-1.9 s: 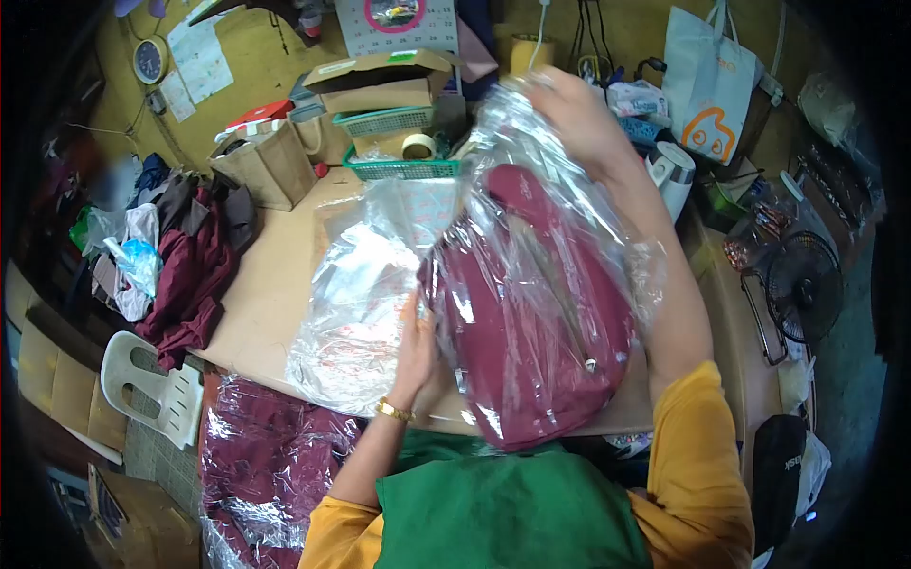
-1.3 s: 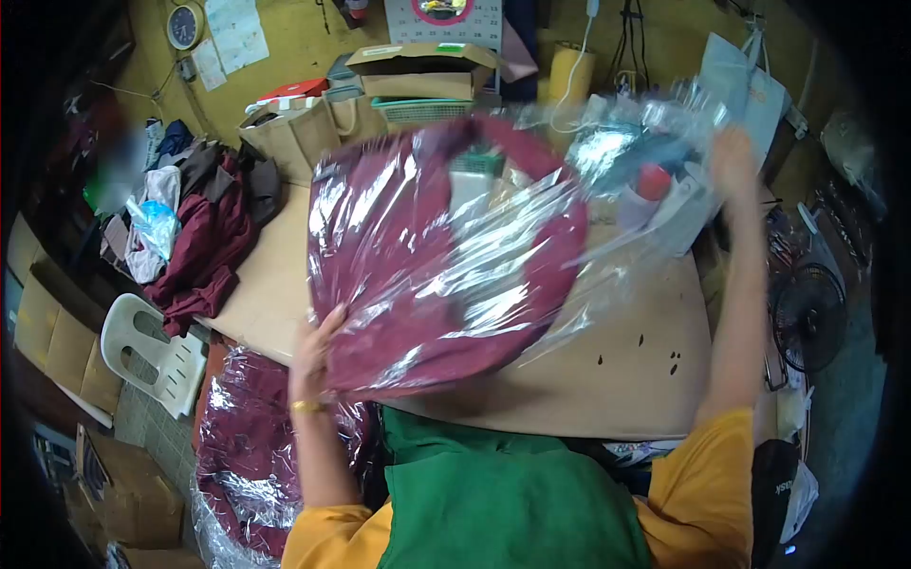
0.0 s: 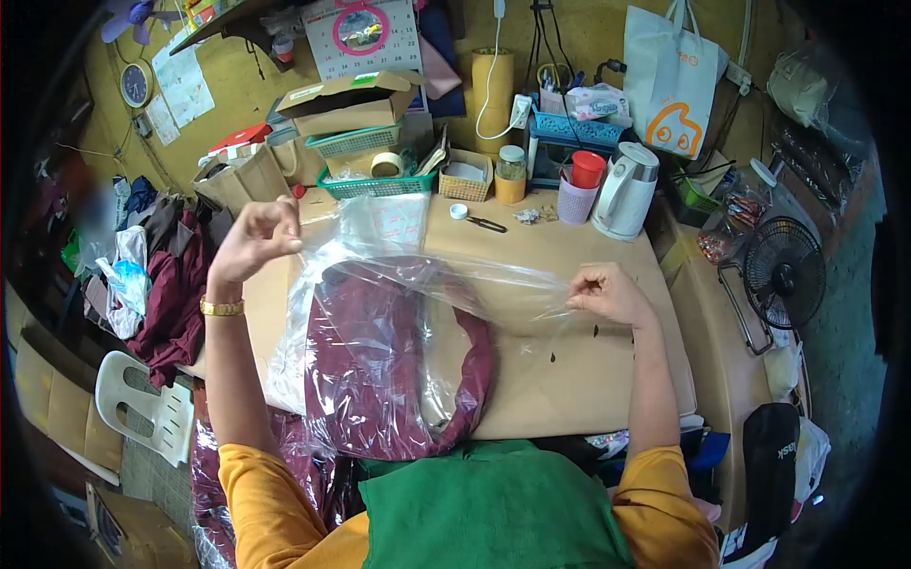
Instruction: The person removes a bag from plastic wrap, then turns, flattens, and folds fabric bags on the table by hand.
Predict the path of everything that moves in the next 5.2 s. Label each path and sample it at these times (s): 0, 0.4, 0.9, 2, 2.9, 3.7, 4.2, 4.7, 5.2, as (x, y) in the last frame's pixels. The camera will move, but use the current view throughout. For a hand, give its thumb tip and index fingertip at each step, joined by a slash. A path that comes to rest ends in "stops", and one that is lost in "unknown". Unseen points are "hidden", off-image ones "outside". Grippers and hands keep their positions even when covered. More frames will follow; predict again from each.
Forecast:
left hand: (304, 248)/(293, 246) (313, 244)/(288, 237) (257, 224)/(265, 251) (480, 343)/(481, 342) (486, 355)/(485, 348) (486, 374)/(477, 369) (477, 358)/(465, 355) (480, 361)/(469, 356) (460, 340)/(454, 334)
right hand: (572, 305)/(575, 297) (597, 260)/(603, 267) (606, 259)/(606, 274) (537, 282)/(539, 272) (526, 282)/(509, 293) (539, 293)/(553, 282) (512, 311)/(492, 331) (522, 325)/(526, 323) (524, 316)/(518, 316)

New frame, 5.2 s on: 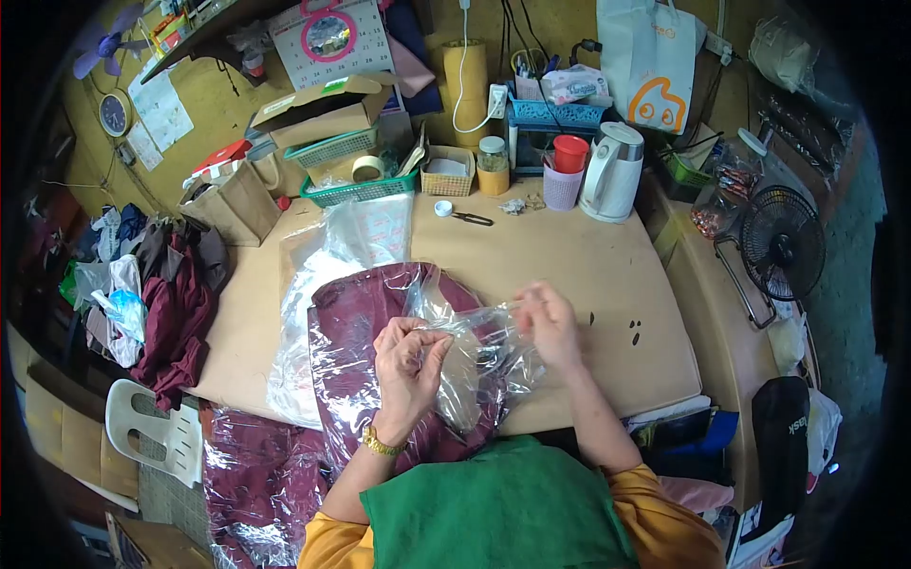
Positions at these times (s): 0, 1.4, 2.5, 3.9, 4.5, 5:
left hand: (446, 342)/(440, 337) (448, 362)/(443, 355) (450, 356)/(470, 346) (478, 351)/(468, 330) (459, 340)/(456, 340) (470, 351)/(466, 344)
right hand: (511, 312)/(506, 312) (471, 333)/(468, 313) (484, 312)/(476, 300) (477, 331)/(463, 337) (486, 358)/(486, 349) (476, 333)/(484, 330)

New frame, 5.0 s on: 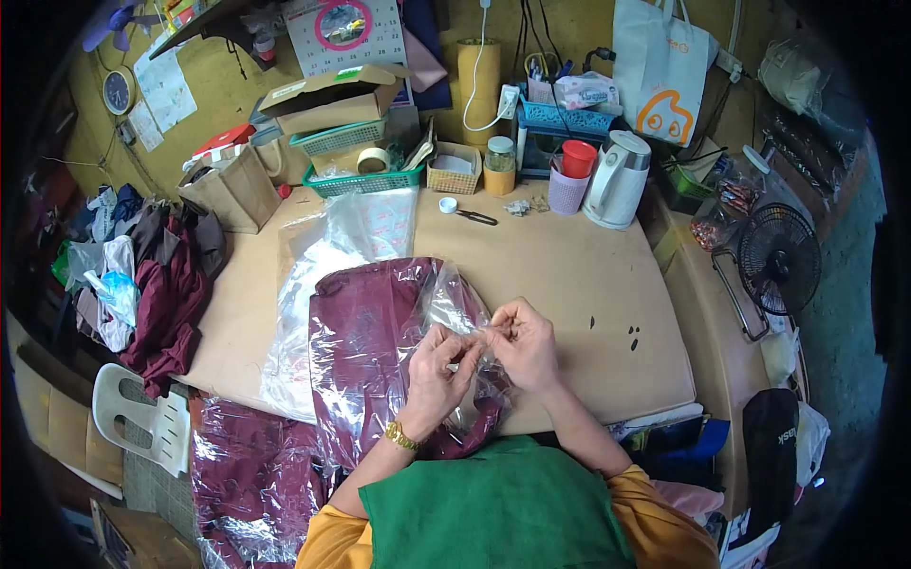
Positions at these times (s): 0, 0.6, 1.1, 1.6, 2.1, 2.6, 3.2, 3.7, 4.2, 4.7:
maroon fabric bag in clear plastic wrap: (394, 356) (395, 356) (398, 356) (453, 340) (449, 342) (451, 340) (452, 339) (544, 281) (526, 319) (501, 324)
left hand: (478, 349)/(474, 342) (477, 354)/(468, 345) (492, 351)/(489, 348) (442, 363)/(416, 330) unknown
right hand: (485, 331)/(492, 328) (491, 350)/(490, 351) (520, 324)/(515, 330) (545, 326)/(559, 314) (549, 322)/(564, 311) (572, 268)/(585, 254) (612, 219)/(612, 222) (666, 158)/(647, 146) (448, 296)/(452, 262) (512, 330)/(525, 300)

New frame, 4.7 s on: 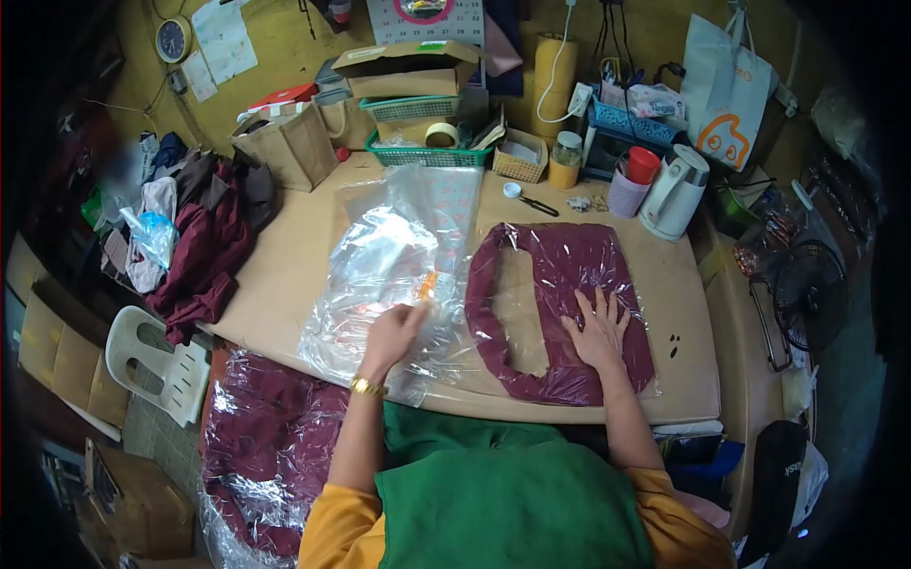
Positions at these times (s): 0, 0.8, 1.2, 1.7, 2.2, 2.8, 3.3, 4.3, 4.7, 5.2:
maroon fabric bag in clear plastic wrap: (559, 312) (559, 314) (562, 319) (557, 317) (557, 322) (555, 328) (553, 327) (276, 448) (298, 458) (311, 438)
left hand: (420, 311)/(410, 316) (347, 279)/(364, 287) (459, 334)/(444, 333) (416, 278)/(421, 277) (437, 319)/(412, 331) (296, 304)/(299, 307) (309, 363)/(308, 361) (229, 419)/(194, 407) (265, 420)/(234, 412) (231, 383)/(209, 371)
right hand: (566, 319)/(581, 292) (567, 321)/(581, 293) (565, 323)/(579, 295) (562, 323)/(575, 295) (560, 327)/(574, 299) (505, 350)/(506, 314) (522, 336)/(523, 307) (309, 460)/(277, 421) (332, 469)/(308, 436) (317, 385)/(312, 372)

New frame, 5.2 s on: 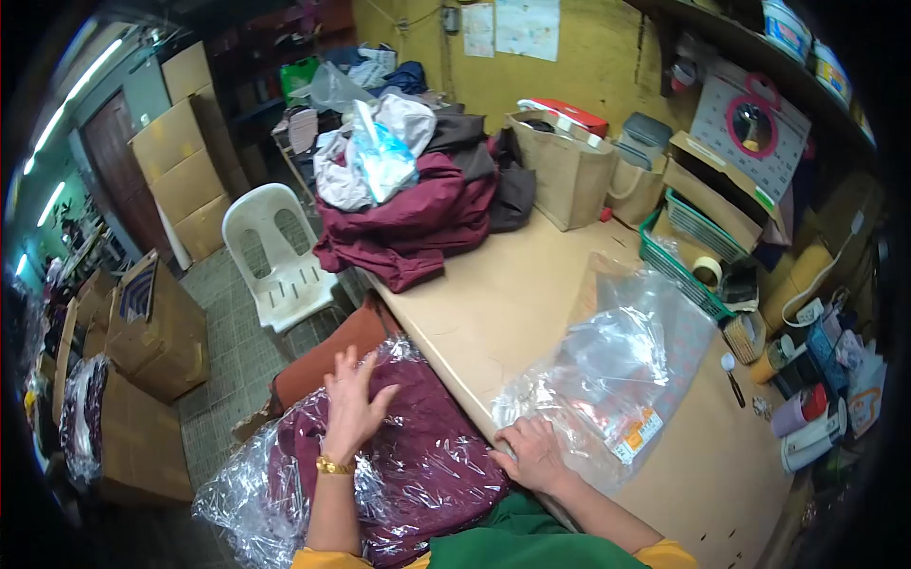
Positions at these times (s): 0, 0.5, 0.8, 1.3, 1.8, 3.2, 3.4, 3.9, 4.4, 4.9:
blue and white plastic bag: (382, 154) (382, 154) (382, 155) (385, 151) (377, 147) (588, 102) stops
light grey fabric bag: (363, 156) (363, 156) (363, 156) (363, 156) (363, 156) (363, 156) (363, 156) (361, 150) (377, 125) (519, 434)
dark brown fabric bag: (461, 139) (461, 139) (461, 139) (461, 139) (461, 139) (461, 139) (461, 139) (461, 139) (466, 138) (534, 333)
left hand: (397, 389)/(373, 355) (407, 229)/(405, 221) (378, 183)/(378, 190) (399, 168)/(386, 179) (382, 166)/(375, 171) (619, 148)/(611, 139) (556, 202)/(557, 174) (401, 169)/(393, 169) (434, 124)/(425, 126) (600, 501)/(596, 493)
right hand: (496, 454)/(501, 439) (525, 439)/(525, 428) (539, 385)/(540, 383) (541, 383)/(543, 381) (541, 382)/(544, 381) (542, 385)/(542, 381) (540, 384)/(541, 381) (540, 385)/(539, 381) (539, 382)/(540, 380) (615, 439)/(617, 421)

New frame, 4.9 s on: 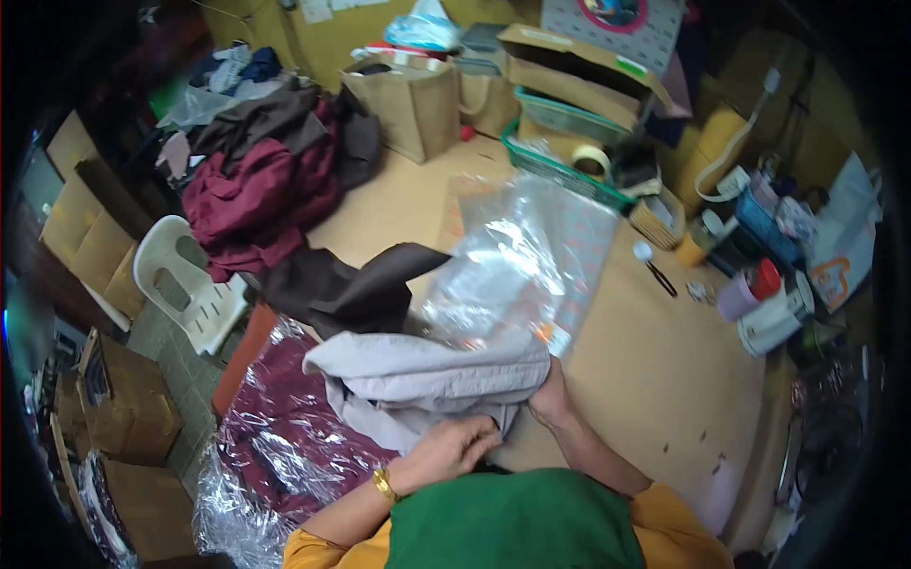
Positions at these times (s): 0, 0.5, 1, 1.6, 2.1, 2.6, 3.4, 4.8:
light grey fabric bag: (424, 381) (493, 423) (493, 428) (502, 428) (511, 453) (509, 469) (523, 469) (533, 418)
dark brown fabric bag: (349, 289) (435, 358) (435, 358) (435, 358) (435, 358) (482, 382) (465, 358) (531, 341)
left hand: (496, 443)/(490, 435) (545, 428)/(525, 370) (553, 445)/(542, 390) (542, 482)/(551, 443) (427, 446)/(399, 433) (439, 451)/(415, 429) (435, 441)/(418, 411) (524, 466)/(521, 387)
right hand: (506, 369)/(507, 348) (571, 402)/(566, 398) (643, 377)/(634, 389) (622, 398)/(632, 405) (506, 424)/(509, 420) (557, 445)/(575, 445) (610, 369)/(623, 356) (627, 342)/(635, 312)

